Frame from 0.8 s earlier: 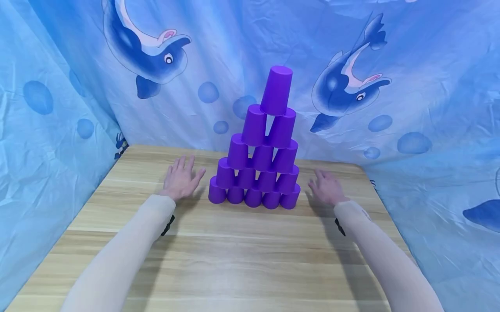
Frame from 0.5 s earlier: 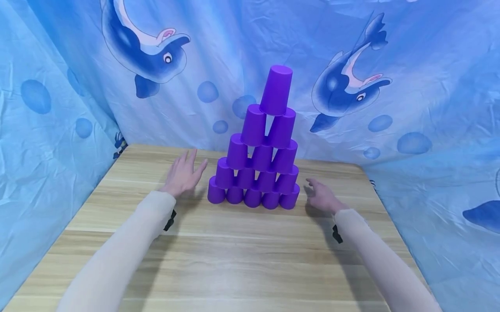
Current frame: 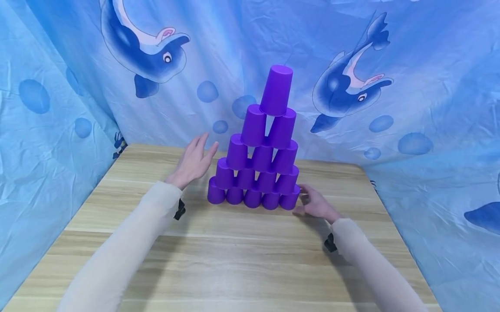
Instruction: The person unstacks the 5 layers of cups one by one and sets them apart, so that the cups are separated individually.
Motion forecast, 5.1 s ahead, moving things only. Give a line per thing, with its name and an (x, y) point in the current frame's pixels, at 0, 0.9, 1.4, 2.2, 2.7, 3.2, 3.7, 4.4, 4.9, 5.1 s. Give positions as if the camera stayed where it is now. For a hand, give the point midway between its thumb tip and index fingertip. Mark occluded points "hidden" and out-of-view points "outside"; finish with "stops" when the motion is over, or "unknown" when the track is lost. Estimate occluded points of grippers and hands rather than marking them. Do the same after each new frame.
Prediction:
purple plastic cup: (277, 90) (277, 90) (277, 90) (277, 91) (278, 92) (270, 88) (231, 82) (197, 110) (180, 130) (167, 138)
left hand: (206, 136) (258, 81) (269, 82) (270, 88) (276, 91) (269, 88) (231, 83) (194, 110) (175, 129) (162, 137)

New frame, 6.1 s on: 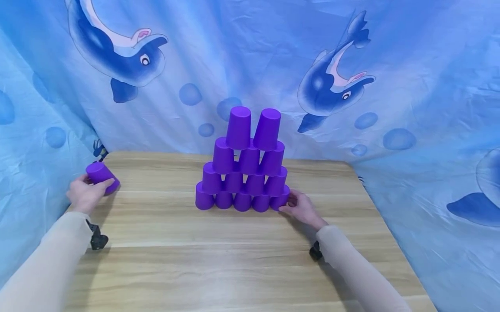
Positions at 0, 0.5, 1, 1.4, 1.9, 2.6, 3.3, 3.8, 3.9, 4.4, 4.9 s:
purple plastic cup: (239, 127) (239, 127) (239, 127) (239, 127) (239, 127) (239, 127) (239, 127) (238, 127) (239, 127) (238, 127) (224, 120)
left hand: (93, 178) (88, 180) (89, 181) (85, 180) (125, 159) (192, 133) (226, 124) (235, 126) (236, 127) (237, 127) (222, 119)

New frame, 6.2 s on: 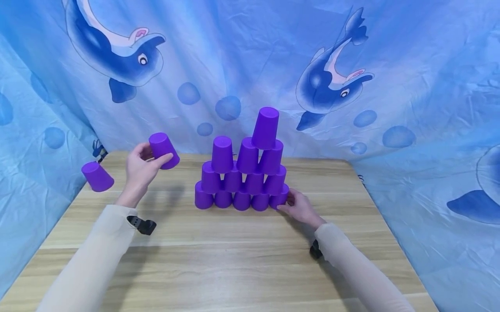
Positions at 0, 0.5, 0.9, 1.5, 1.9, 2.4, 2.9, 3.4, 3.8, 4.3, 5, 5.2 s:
purple plastic cup: (163, 151) (146, 166) (133, 176) (124, 180) (121, 180) (118, 179) stops
left hand: (157, 149) (139, 164) (124, 175) (111, 180) (111, 181) (106, 182) (108, 183) (111, 189) (144, 173) (187, 128) (245, 116) (254, 116)

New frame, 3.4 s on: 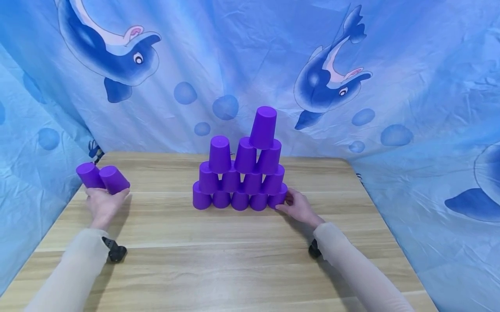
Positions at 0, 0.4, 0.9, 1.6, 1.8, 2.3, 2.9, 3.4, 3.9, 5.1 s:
purple plastic cup: (263, 127) (263, 127) (263, 127) (263, 127) (263, 127) (264, 127) (263, 126) (250, 118) (217, 112) (175, 159)
left hand: (107, 190) (141, 174) (184, 128) (243, 116) (252, 116) (262, 118) (262, 120) (247, 109) (212, 103) (169, 153)

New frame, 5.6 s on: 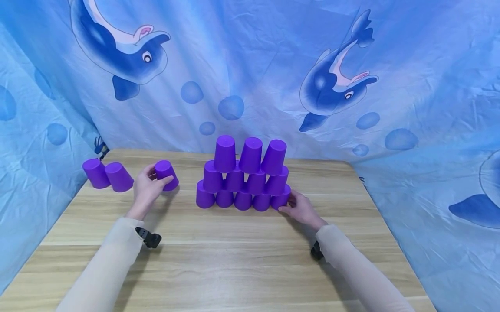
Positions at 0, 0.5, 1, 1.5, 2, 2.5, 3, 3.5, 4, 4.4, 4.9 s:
purple plastic cup: (166, 175) (153, 176) (149, 175) (148, 174) stops
left hand: (157, 170) (143, 172) (138, 172) (136, 172) (134, 171) (131, 159) (169, 144) (206, 147) (222, 148) (222, 150) (214, 145)

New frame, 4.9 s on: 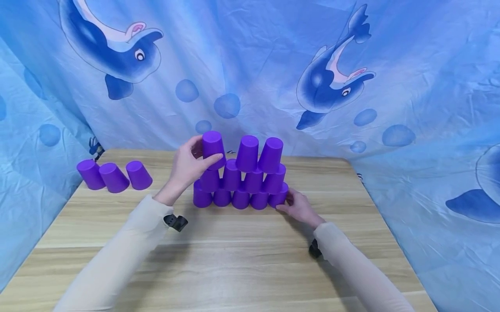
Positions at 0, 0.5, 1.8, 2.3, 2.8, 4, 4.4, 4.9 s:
purple plastic cup: (213, 150) (199, 148) (167, 170) (161, 175) (160, 175) hidden (159, 175) (159, 175)
left hand: (210, 145) (195, 143) (160, 167) (153, 173) (151, 173) (176, 144) (202, 142) (230, 149)

